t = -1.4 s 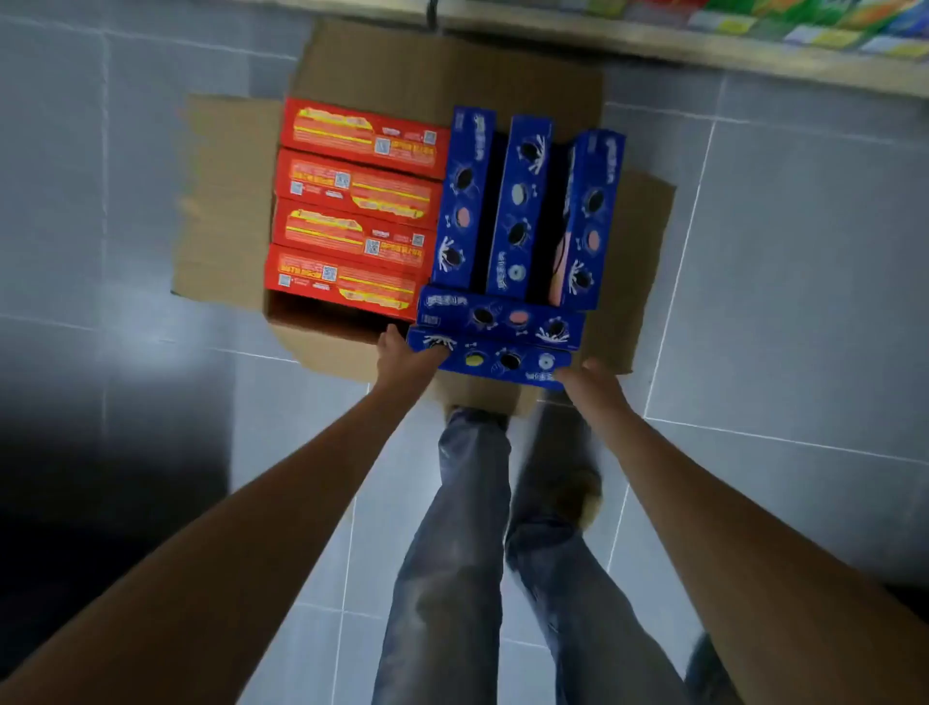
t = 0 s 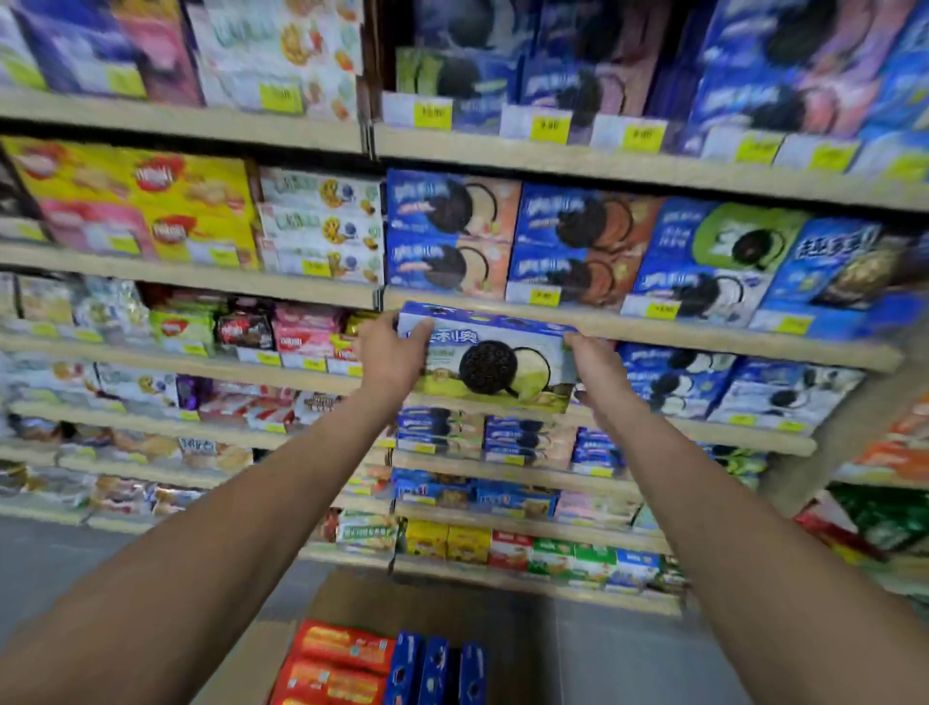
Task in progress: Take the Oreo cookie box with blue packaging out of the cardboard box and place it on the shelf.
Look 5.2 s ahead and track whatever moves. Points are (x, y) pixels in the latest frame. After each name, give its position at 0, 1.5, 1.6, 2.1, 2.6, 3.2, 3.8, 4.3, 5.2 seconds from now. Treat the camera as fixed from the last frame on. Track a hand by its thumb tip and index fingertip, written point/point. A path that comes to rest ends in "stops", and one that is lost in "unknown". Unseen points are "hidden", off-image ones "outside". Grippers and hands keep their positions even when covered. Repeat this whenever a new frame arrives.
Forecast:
green and blue Oreo box: (488, 359) (497, 75) (492, 67) (476, 20) (472, 19) (463, 13) (470, 0) stops
left hand: (432, 310)/(411, 327) (455, 69)/(446, 52) (447, 64)/(448, 39) (428, 23)/outside (428, 51)/(404, 7) (432, 51)/(426, 32) (438, 35)/(432, 21) (429, 113)/(420, 108) (417, 635)/(413, 637)
right hand: (563, 331)/(558, 345) (546, 53)/(559, 45) (538, 46)/(555, 42) (526, 8)/(548, 11) (524, 35)/(526, 24) (531, 46)/(520, 31) (520, 37)/(506, 35) (491, 96)/(482, 82) (456, 603)/(450, 600)

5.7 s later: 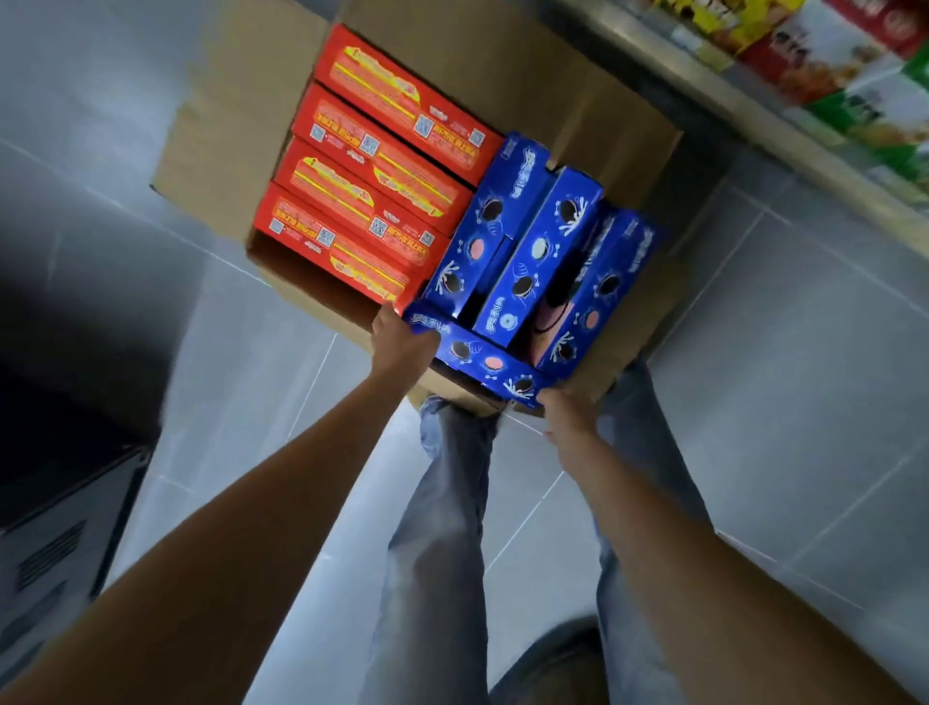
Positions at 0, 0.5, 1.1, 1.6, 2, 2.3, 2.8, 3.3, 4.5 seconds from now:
blue and pink Oreo box: (478, 356) (458, 368) hidden hidden hidden hidden hidden hidden hidden
left hand: (437, 334)/(405, 306) (390, 330)/(391, 315) unknown

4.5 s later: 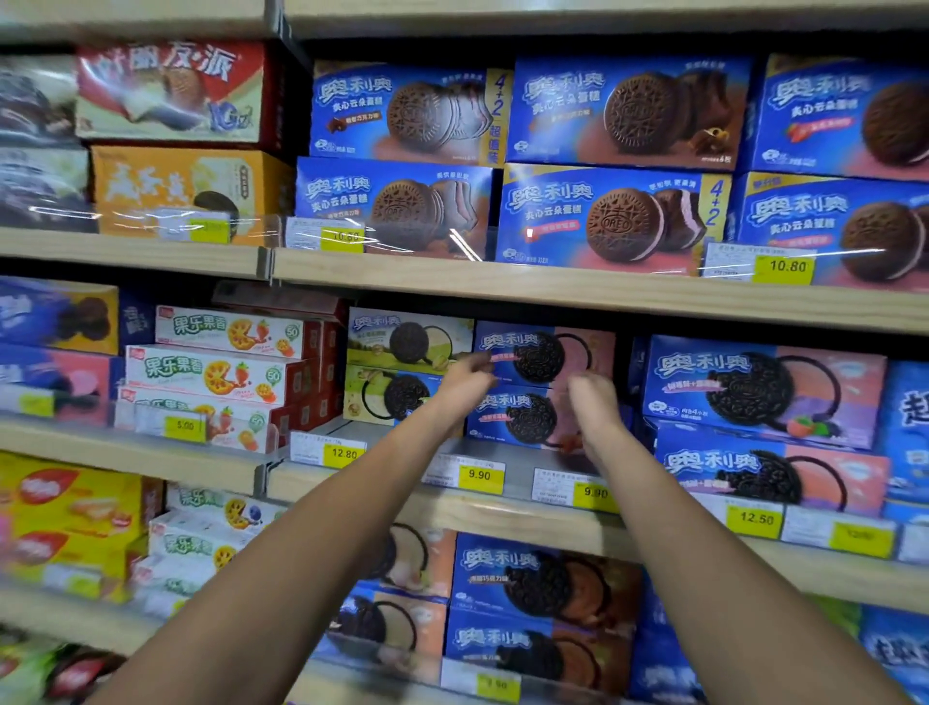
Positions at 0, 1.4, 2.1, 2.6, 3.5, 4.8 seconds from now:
blue and pink Oreo box: outside outside outside outside outside (530, 390)
left hand: (493, 383)/(493, 361) outside outside outside outside (538, 386)/(527, 334)
right hand: (566, 385)/(555, 381) outside outside outside outside (552, 384)/(578, 344)

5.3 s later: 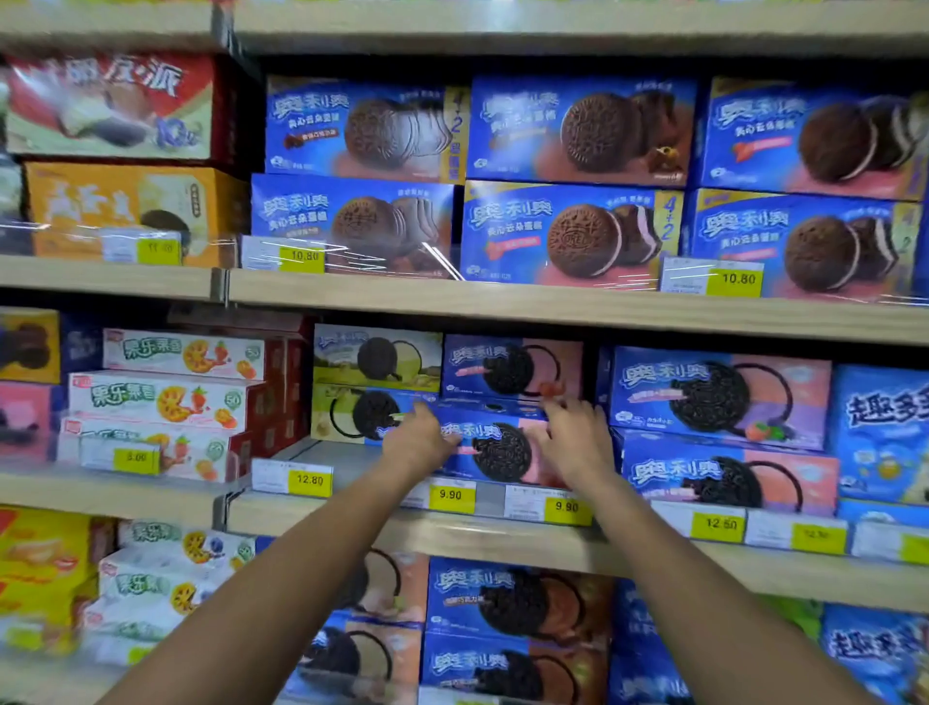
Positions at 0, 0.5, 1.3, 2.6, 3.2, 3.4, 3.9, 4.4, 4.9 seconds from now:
blue and pink Oreo box: (496, 445) (500, 443) (504, 441) hidden hidden hidden hidden hidden (518, 441)
left hand: (460, 435)/(417, 404) (468, 441)/(432, 427) (474, 424)/(458, 392) outside outside outside outside outside outside
right hand: (527, 426)/(542, 402) (538, 427)/(546, 429) (524, 433)/(514, 418) outside outside outside outside outside outside

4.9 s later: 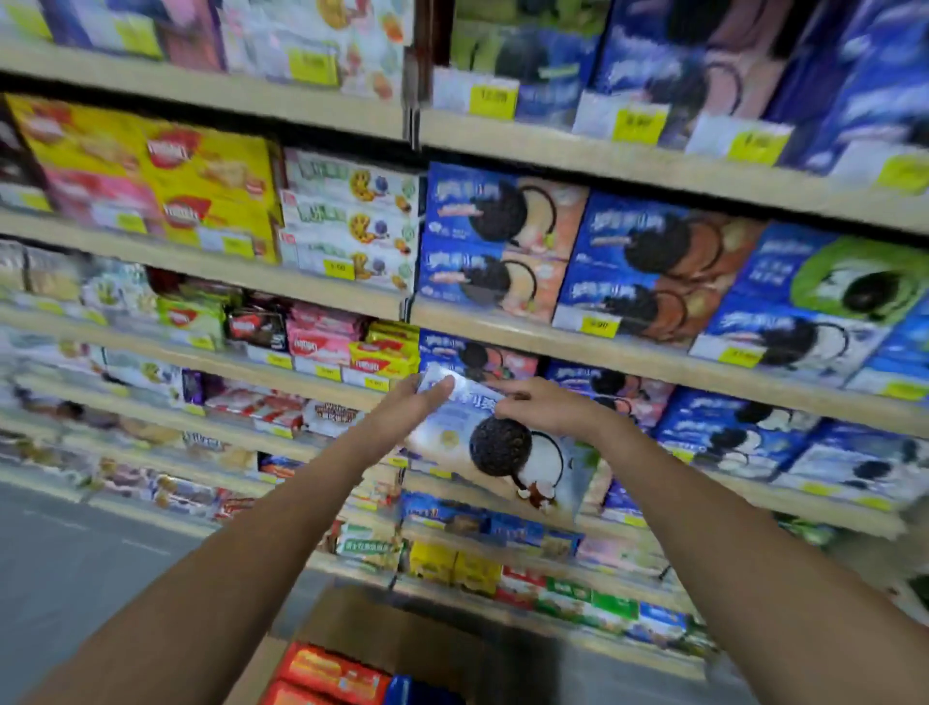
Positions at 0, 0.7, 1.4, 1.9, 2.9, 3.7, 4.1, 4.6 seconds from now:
blue and pink Oreo box: (682, 80) (682, 80) (682, 80) (703, 77) (689, 83) stops
light blue coconut Oreo box: (501, 443) (583, 27) (564, 18) (529, 61) stops
left hand: (454, 377)/(451, 384) outside/(477, 43) (555, 2)/outside (563, 57)/(554, 31) (545, 50)/(544, 19) (547, 61)/(553, 20) (550, 69)/(556, 20) (554, 63)/(555, 25)
right hand: (488, 404)/(478, 383) (668, 20)/(668, 47) (595, 37)/(639, 29) (628, 53)/(638, 25) (643, 80)/(657, 33) (637, 83)/(648, 38) (637, 82)/(645, 34) (639, 85)/(648, 50)

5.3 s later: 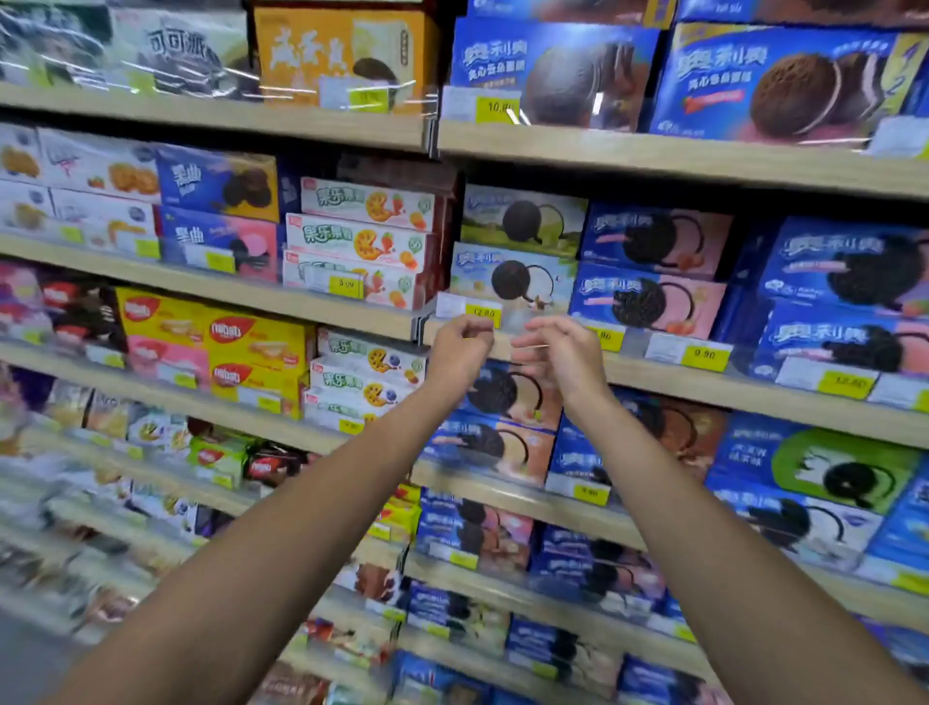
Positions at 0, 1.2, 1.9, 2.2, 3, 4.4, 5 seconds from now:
blue and pink Oreo box: hidden outside outside outside (531, 536) (611, 250) (661, 239)
left hand: (486, 340)/(495, 329) outside outside outside (503, 474)/(489, 463) (562, 210)/(563, 217) (600, 230)/(578, 216)
right hand: (539, 332)/(526, 329) outside outside outside (533, 512)/(527, 495) (649, 246)/(675, 219) (689, 272)/(721, 264)

